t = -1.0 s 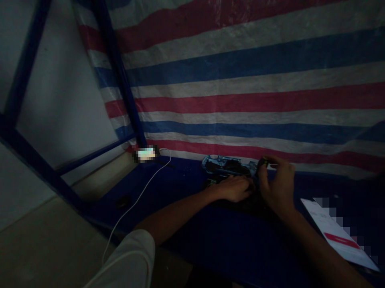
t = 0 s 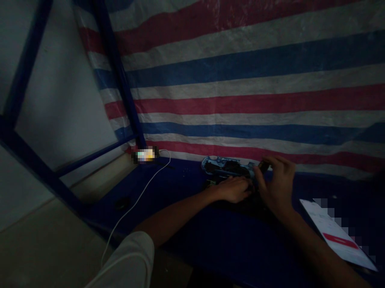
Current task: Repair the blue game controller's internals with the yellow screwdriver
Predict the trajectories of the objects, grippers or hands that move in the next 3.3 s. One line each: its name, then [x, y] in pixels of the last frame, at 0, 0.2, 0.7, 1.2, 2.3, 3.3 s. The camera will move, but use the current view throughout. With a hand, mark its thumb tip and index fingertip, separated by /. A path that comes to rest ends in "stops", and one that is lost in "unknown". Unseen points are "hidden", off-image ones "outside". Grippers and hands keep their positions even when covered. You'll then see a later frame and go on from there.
yellow and black screwdriver: [262, 168] [260, 167] [276, 165] [278, 165] [281, 165] [278, 165]
left hand: [252, 193]/[251, 191] [251, 192]/[251, 191] [250, 192]/[250, 192] [245, 191]/[248, 191] [207, 167]/[209, 166] [187, 174]/[193, 175]
right hand: [257, 167]/[262, 157] [259, 167]/[260, 158] [276, 165]/[283, 155] [277, 167]/[283, 156] [279, 168]/[286, 157] [276, 169]/[280, 158]

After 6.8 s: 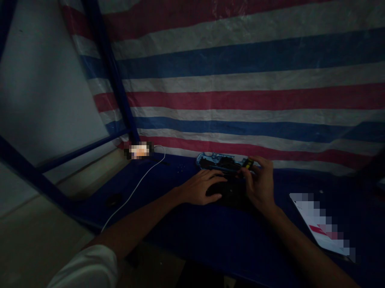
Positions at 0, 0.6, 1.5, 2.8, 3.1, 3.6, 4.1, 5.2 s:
left hand: [222, 198]/[229, 181] [221, 198]/[229, 181] [221, 197]/[229, 181] [221, 197]/[228, 181] [221, 197]/[227, 181] [221, 197]/[228, 181] [221, 198]/[228, 182] [231, 196]/[228, 190]
right hand: [242, 169]/[249, 157] [242, 169]/[249, 158] [236, 168]/[240, 156] [245, 166]/[242, 156] [238, 168]/[242, 163] [240, 166]/[242, 158] [241, 167]/[245, 157] [242, 167]/[248, 159]

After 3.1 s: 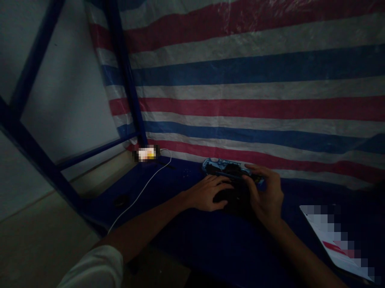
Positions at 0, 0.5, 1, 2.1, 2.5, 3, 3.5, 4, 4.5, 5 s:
yellow and black screwdriver: [249, 175] [253, 174] [254, 174] [257, 177] [253, 174] [255, 175] [255, 174] [255, 174] [257, 175] [259, 175]
left hand: [228, 204]/[235, 188] [228, 204]/[236, 188] [228, 205]/[236, 189] [238, 203]/[235, 197] [239, 200]/[236, 198] [242, 203]/[234, 199] [241, 202]/[234, 199] [238, 199]/[235, 198] [238, 197]/[237, 191] [239, 200]/[235, 196]
right hand: [246, 175]/[250, 170] [248, 173]/[250, 165] [249, 174]/[253, 165] [251, 174]/[256, 167] [254, 174]/[252, 164] [255, 175]/[259, 165] [254, 175]/[255, 165] [254, 176]/[253, 166] [254, 176]/[253, 166] [252, 174]/[259, 163]

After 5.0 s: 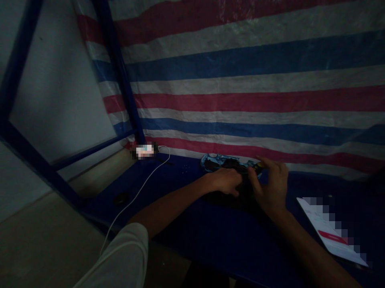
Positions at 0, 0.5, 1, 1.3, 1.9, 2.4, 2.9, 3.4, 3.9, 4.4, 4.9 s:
yellow and black screwdriver: [256, 170] [252, 169] [253, 169] [254, 169] [277, 166] [267, 167] [269, 167] [266, 168] stops
left hand: [237, 195]/[233, 191] [237, 194]/[231, 191] [239, 198]/[233, 192] [240, 198]/[233, 192] [233, 182]/[235, 182] [204, 165]/[207, 166] [197, 168]/[197, 168] [196, 173]/[196, 173] [182, 162]/[185, 163] [187, 168]/[190, 170] [191, 171]/[192, 171]
right hand: [249, 168]/[256, 158] [248, 170]/[252, 159] [247, 171]/[252, 160] [249, 170]/[254, 160] [269, 166]/[282, 158] [262, 165]/[271, 159] [258, 166]/[269, 163] [259, 168]/[264, 160] stops

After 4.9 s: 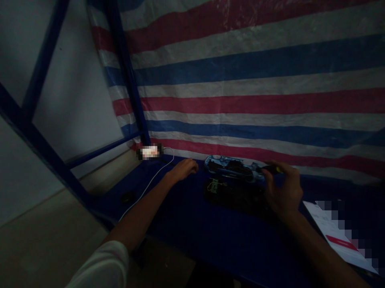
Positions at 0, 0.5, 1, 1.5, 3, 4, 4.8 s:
yellow and black screwdriver: [270, 169] [270, 168] [271, 168] [272, 168] [282, 167] [256, 170] [277, 163]
left hand: [195, 172]/[197, 172] [196, 172]/[196, 174] [194, 171]/[195, 173] [193, 171]/[194, 172] [228, 194]/[229, 177] [223, 197]/[224, 179] [226, 208]/[228, 179]
right hand: [263, 169]/[268, 162] [263, 168]/[269, 162] [264, 168]/[270, 162] [264, 168]/[270, 161] [275, 167]/[281, 159] [250, 172]/[249, 161] [269, 158]/[268, 160]

